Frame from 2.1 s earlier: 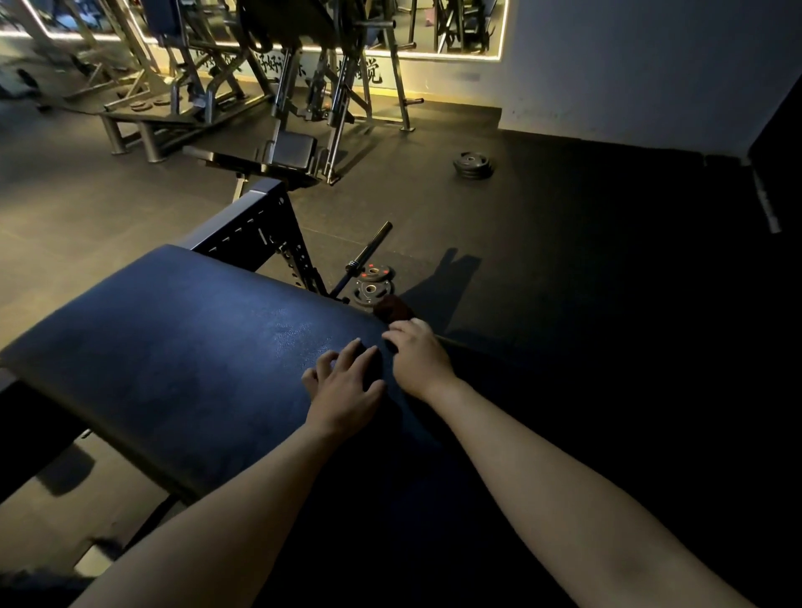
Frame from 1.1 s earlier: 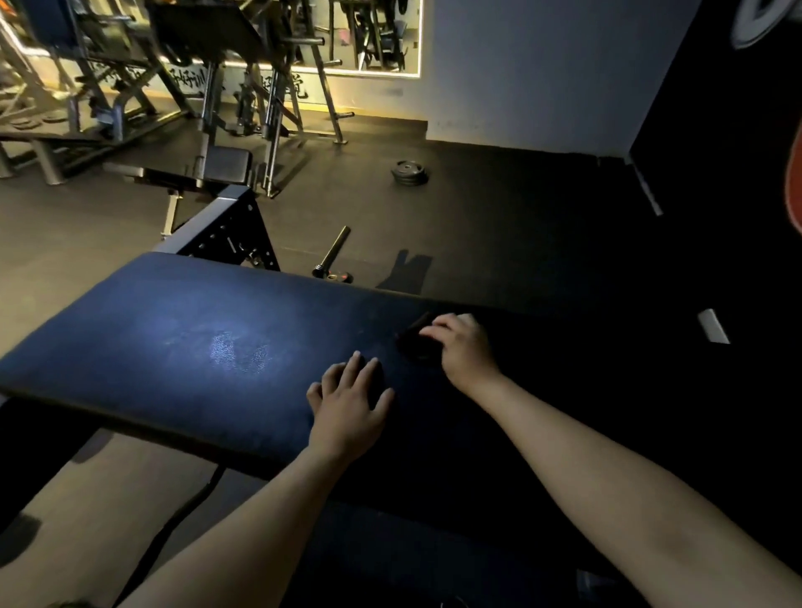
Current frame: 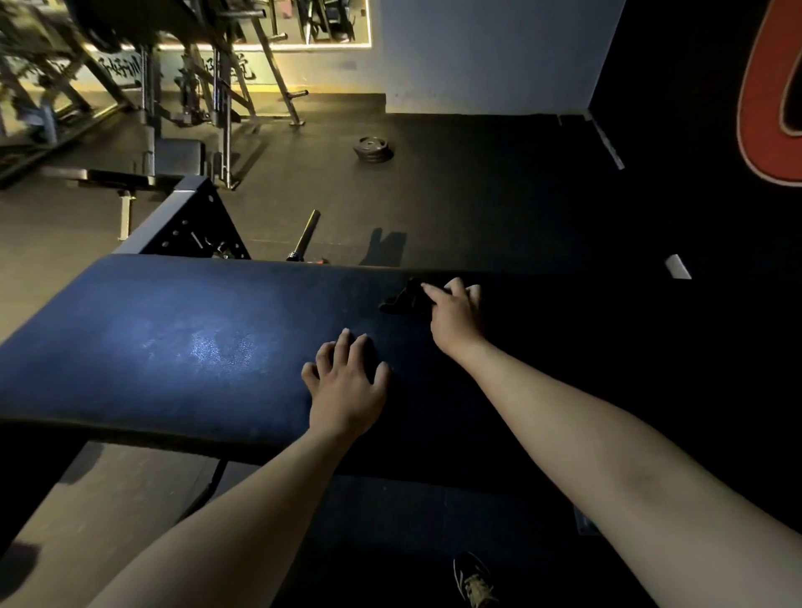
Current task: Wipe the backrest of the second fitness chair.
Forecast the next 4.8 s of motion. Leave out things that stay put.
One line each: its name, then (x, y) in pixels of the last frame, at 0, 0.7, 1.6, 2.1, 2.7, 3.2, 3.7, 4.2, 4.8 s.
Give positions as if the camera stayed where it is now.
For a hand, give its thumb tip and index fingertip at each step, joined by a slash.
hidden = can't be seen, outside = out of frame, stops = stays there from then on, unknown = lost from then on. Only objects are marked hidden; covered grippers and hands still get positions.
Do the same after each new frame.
dark brown cleaning cloth: (411, 298) (439, 378) (429, 418) (480, 431) (452, 432) (517, 422) (550, 393) (450, 406) (431, 350)
left hand: (384, 362)/(366, 336) (372, 431)/(364, 390) (368, 439)/(361, 393) (401, 458)/(390, 403) (415, 466)/(402, 411) (432, 468)/(410, 410) (427, 473)/(409, 413) (426, 441)/(413, 414) (431, 380)/(404, 356)
right hand: (441, 308)/(424, 284) (475, 393)/(466, 369) (424, 472)/(414, 437) (524, 504)/(498, 456) (463, 491)/(440, 454) (493, 464)/(483, 431) (561, 427)/(546, 407) (459, 402)/(445, 383) (442, 349)/(426, 340)

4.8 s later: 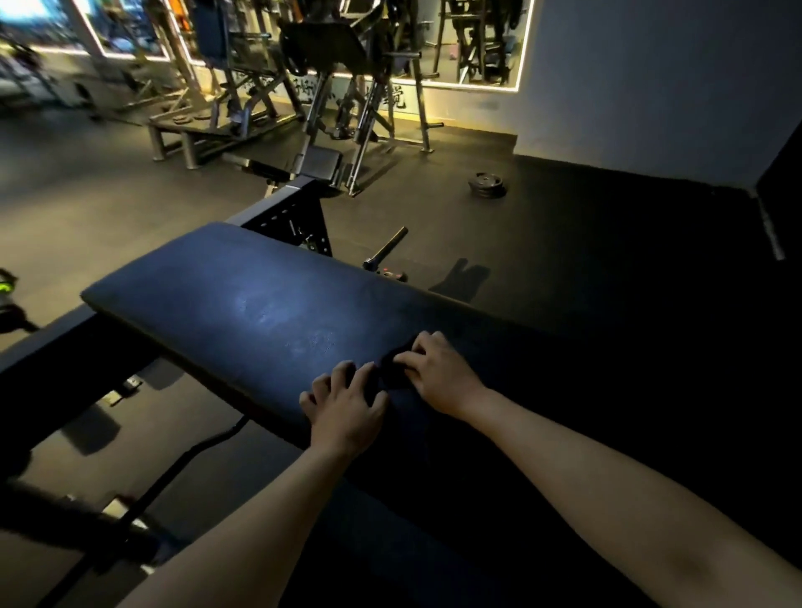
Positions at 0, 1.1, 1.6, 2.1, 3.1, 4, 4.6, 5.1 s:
dark brown cleaning cloth: (397, 364) (439, 298) (464, 306) (449, 298) (500, 333) (499, 334) (492, 322) (493, 321)
left hand: (384, 389)/(372, 360) (389, 379)/(372, 351) (439, 361)/(432, 336) (461, 344)/(455, 318) (464, 338)/(459, 311) (461, 340)/(460, 317) (440, 368)/(431, 342) (441, 369)/(430, 344)
right hand: (405, 366)/(398, 353) (457, 305)/(445, 302) (482, 322)/(464, 318) (458, 294)/(445, 288) (521, 316)/(518, 319) (492, 345)/(507, 310) (505, 334)/(504, 315) (520, 328)/(500, 301)

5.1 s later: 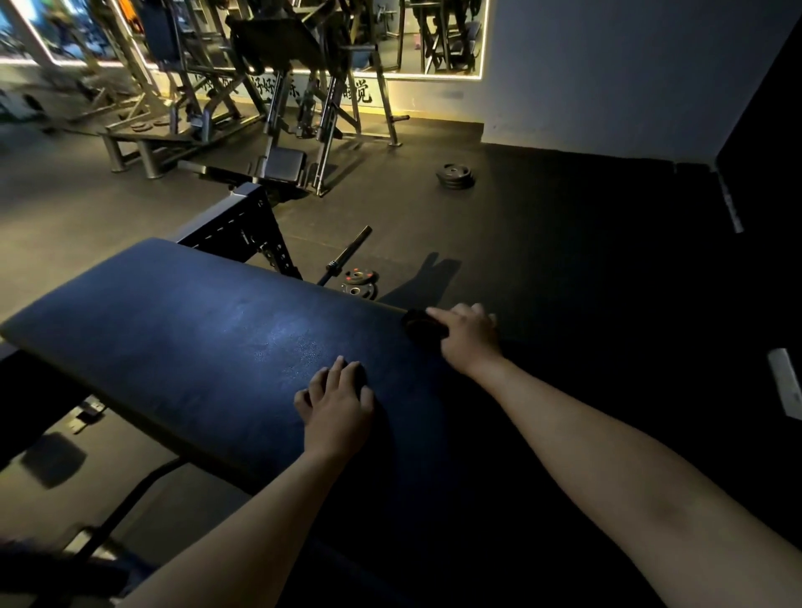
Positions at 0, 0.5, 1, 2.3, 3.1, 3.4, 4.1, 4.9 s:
dark brown cleaning cloth: (424, 327) (402, 349) (414, 336) (389, 445) (319, 496) (283, 488) (309, 527) (437, 534)
left hand: (366, 383)/(357, 357) (367, 388)/(359, 361) (335, 415)/(327, 390) (288, 496)/(289, 438) (255, 513)/(281, 448) (247, 521)/(272, 451) (274, 525)/(296, 459) (310, 540)/(324, 470)
right hand: (450, 333)/(430, 306) (406, 369)/(396, 347) (416, 349)/(424, 327) (399, 481)/(407, 447) (304, 552)/(306, 506) (302, 557)/(287, 508) (336, 581)/(336, 539) (447, 578)/(463, 547)

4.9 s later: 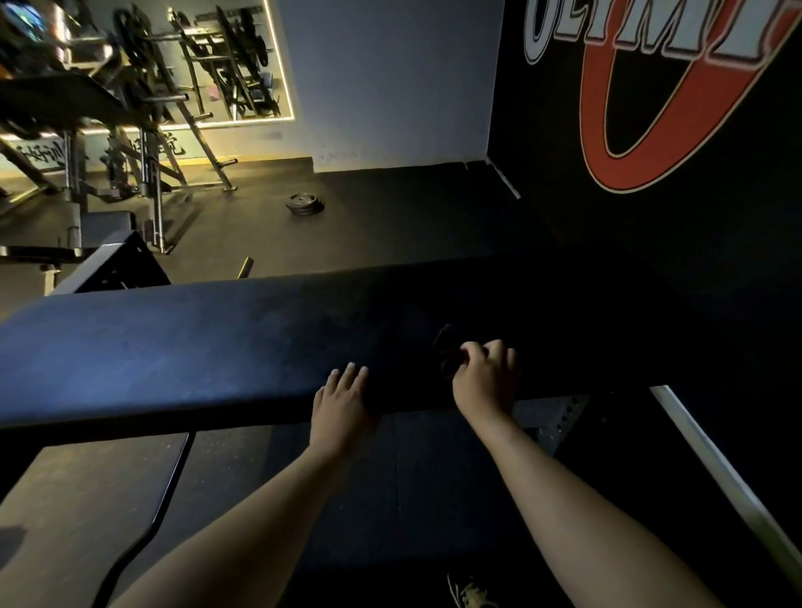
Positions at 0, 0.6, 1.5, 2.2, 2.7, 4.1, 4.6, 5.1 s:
dark brown cleaning cloth: (451, 351) (410, 338) (378, 311) (387, 278) (418, 263) hidden hidden (392, 257)
left hand: (374, 404)/(361, 360) (371, 377)/(365, 357) (366, 349)/(354, 336) (379, 326)/(365, 314) (389, 296)/(374, 281) (417, 277)/(403, 267) stops
right hand: (468, 366)/(468, 350) (433, 344)/(420, 330) (385, 327)/(371, 323) (394, 274)/(379, 270) (423, 254)/(417, 255) (446, 253)/(446, 255) (427, 256)/(423, 258) (402, 254)/(391, 256)

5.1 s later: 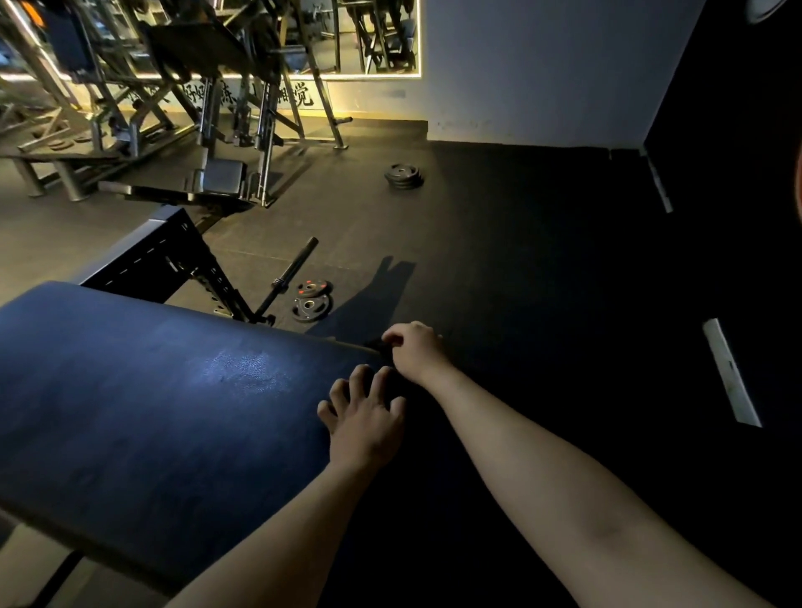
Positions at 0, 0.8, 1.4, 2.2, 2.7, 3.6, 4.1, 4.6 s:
dark brown cleaning cloth: (382, 345) (405, 367) (386, 387) (338, 454) (340, 486) (274, 586) (279, 599) outside
left hand: (399, 394)/(390, 367) (379, 432)/(365, 392) (349, 463)/(331, 420) (328, 505)/(322, 453) outside/(258, 530) outside/(246, 549) outside/(255, 558) outside/(278, 561)
right hand: (398, 345)/(383, 342) (385, 402)/(374, 400) (379, 426)/(364, 417) (338, 502)/(325, 486) (334, 531)/(323, 509) outside/(263, 606) outside/(252, 596) outside

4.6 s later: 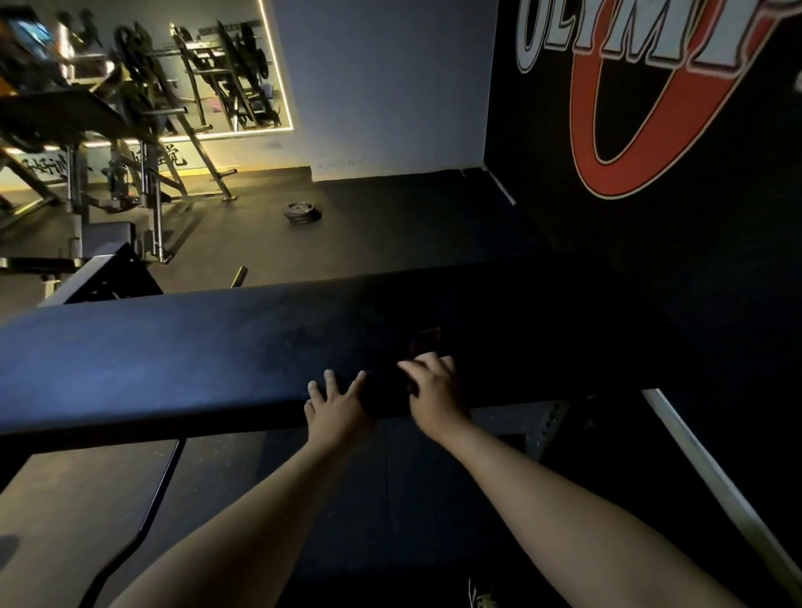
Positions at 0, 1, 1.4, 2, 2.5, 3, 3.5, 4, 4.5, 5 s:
dark brown cleaning cloth: (424, 347) (428, 355) (406, 376) (433, 281) (369, 320) (368, 299) (421, 258) (405, 265) (413, 266) hidden
left hand: (366, 408)/(361, 365) (383, 411)/(381, 368) (385, 371)/(372, 358) (383, 347)/(369, 335) (388, 339)/(355, 333) (387, 334)/(362, 332) (408, 316)/(385, 304) (422, 303)/(402, 287) (434, 290)/(416, 274) (435, 288)/(416, 274)
right hand: (418, 387)/(403, 360) (450, 385)/(434, 370) (414, 388)/(397, 374) (454, 278)/(438, 272) (380, 320)/(360, 322) (381, 312)/(362, 303) (440, 262)/(420, 261) (423, 264)/(407, 263) (419, 259)/(406, 259) (474, 262)/(468, 263)

